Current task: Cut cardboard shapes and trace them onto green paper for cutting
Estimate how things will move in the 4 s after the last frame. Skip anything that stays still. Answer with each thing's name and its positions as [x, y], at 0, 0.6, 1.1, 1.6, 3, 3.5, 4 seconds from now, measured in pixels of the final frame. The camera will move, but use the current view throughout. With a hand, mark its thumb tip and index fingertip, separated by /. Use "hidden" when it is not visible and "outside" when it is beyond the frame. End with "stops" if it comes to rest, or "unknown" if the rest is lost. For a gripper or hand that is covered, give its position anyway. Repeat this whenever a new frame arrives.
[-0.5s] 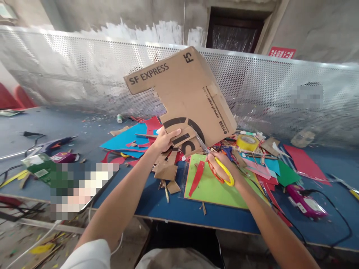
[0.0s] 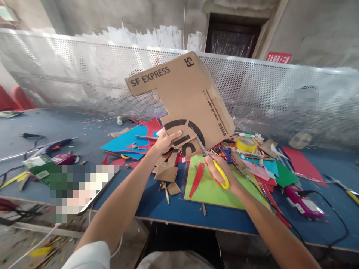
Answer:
SF Express cardboard sheet: [188, 103] [191, 99] [193, 110] [192, 112] [191, 110] [196, 111] [196, 109]
right hand: [206, 155]/[210, 166] [206, 155]/[209, 164] [206, 156]/[210, 164] [206, 160]/[209, 165] [211, 160]/[209, 169] [208, 156]/[208, 164] [206, 156]/[209, 165]

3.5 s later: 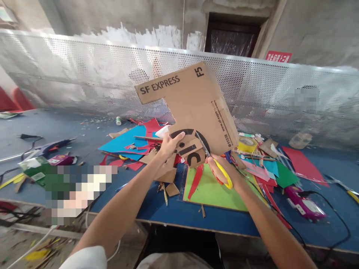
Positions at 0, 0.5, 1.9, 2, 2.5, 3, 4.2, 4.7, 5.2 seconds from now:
SF Express cardboard sheet: [195, 111] [195, 109] [194, 120] [195, 121] [195, 121] [198, 117] [201, 114] [200, 114] [198, 115]
left hand: [185, 132]/[185, 129] [185, 132]/[184, 129] [184, 135]/[185, 138] [184, 134]/[185, 138] [184, 134]/[183, 138] [186, 134]/[185, 138] stops

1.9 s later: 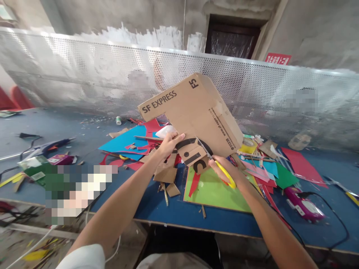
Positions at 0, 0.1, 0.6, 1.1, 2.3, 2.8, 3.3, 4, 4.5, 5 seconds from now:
SF Express cardboard sheet: [195, 121] [196, 121] [197, 122] [199, 118] [203, 114] [201, 115] [199, 116] [198, 128] [197, 124] [201, 132]
scissors with yellow and orange handles: [215, 162] [215, 163] [215, 162] [213, 162] [216, 162] [211, 163] [215, 163] [213, 163] [219, 165] [226, 168]
right hand: [207, 160]/[213, 168] [207, 160]/[213, 168] [210, 160]/[212, 169] [206, 162]/[209, 168] [207, 161]/[207, 164] [206, 157]/[205, 167] [208, 160]/[208, 164] [208, 160]/[209, 169] unknown

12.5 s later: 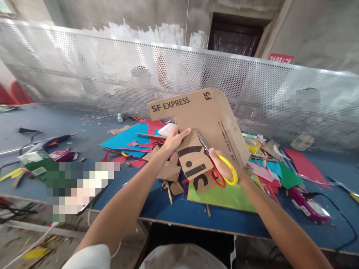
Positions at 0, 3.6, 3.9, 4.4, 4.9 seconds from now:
right hand: [209, 148]/[212, 168] [205, 146]/[200, 159] [202, 148]/[199, 160] [203, 148]/[204, 162] [211, 145]/[203, 168]

